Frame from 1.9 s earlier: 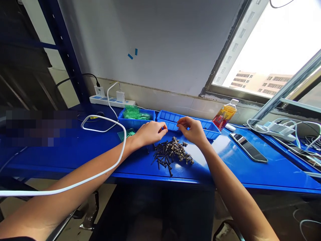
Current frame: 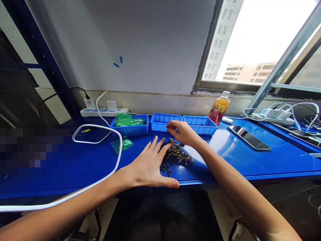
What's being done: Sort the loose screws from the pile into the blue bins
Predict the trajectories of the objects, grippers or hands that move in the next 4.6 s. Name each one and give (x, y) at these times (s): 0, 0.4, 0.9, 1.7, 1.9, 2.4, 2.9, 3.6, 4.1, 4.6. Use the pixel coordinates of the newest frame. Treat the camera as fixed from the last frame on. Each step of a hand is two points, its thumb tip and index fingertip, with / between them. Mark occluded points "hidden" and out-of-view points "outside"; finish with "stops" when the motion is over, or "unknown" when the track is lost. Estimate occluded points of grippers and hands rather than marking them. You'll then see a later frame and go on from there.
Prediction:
left hand: (179, 187)/(173, 143) (189, 172)/(184, 142) (200, 162)/(194, 148) (181, 177)/(185, 154) (180, 165)/(180, 144) (175, 163)/(173, 134) (176, 145)/(173, 130) (173, 143)/(174, 131) (169, 133)/(168, 127) (174, 175)/(184, 154)
right hand: (168, 130)/(165, 130) (169, 128)/(167, 129) (172, 127)/(169, 126) (170, 134)/(169, 136) (170, 133)/(169, 136) (170, 130)/(172, 135) (173, 127)/(172, 132) (173, 129)/(172, 134) (174, 132)/(172, 137) (175, 134)/(173, 138)

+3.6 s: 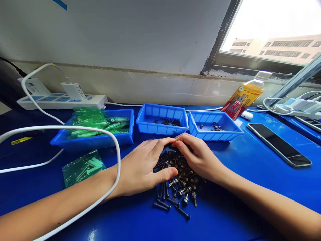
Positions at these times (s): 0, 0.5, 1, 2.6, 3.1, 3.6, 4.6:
left hand: (177, 170)/(177, 141) (172, 165)/(168, 138) outside/(200, 202) unknown
right hand: (176, 142)/(174, 149) (178, 149)/(174, 156) (181, 152)/(176, 158) (193, 217)/(187, 219) (189, 215)/(181, 210) (187, 208)/(191, 212) (182, 199)/(191, 209)

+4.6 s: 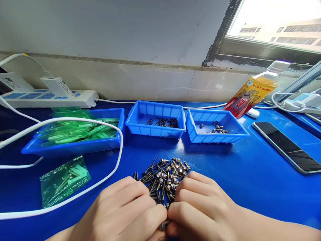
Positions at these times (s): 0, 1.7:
left hand: (160, 216)/(164, 221) (142, 183)/(150, 181)
right hand: (172, 223)/(183, 230) (223, 128)/(224, 124)

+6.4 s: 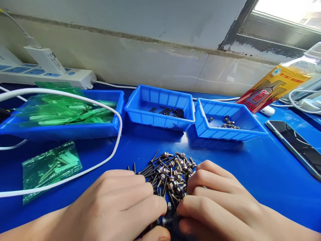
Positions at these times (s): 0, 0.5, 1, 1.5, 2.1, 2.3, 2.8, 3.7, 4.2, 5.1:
long black screw: hidden (206, 154) (196, 166) (156, 163) (124, 155) (120, 139) (147, 140) (142, 147) (152, 137) (174, 131)
right hand: (182, 217)/(183, 219) (217, 152)/(213, 164) (205, 165)/(197, 169) (159, 155)/(161, 164) (134, 153)/(133, 146) (137, 146)/(133, 137) (153, 145)/(150, 141) (150, 154)/(146, 150) (156, 139)/(155, 142) (178, 135)/(172, 140)

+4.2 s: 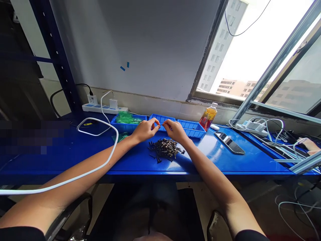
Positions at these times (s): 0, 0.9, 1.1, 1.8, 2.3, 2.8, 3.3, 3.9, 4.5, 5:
long black screw: (161, 125) (167, 124) (174, 122) (175, 122) (164, 126) (160, 131) (163, 130) (161, 129) stops
left hand: (160, 127)/(159, 127) (159, 131)/(159, 133) (159, 135)/(159, 137) (159, 139)/(159, 140) (154, 139)/(157, 141) (159, 131)/(160, 132) (159, 133)/(161, 131) (158, 129)/(158, 130) stops
right hand: (162, 125)/(161, 128) (168, 125)/(167, 127) (175, 122)/(174, 124) (175, 122)/(175, 123) (164, 125)/(164, 128) (161, 133)/(160, 131) (165, 132)/(164, 133) (164, 130)/(163, 131) (164, 128)/(164, 132) (166, 129)/(164, 128)

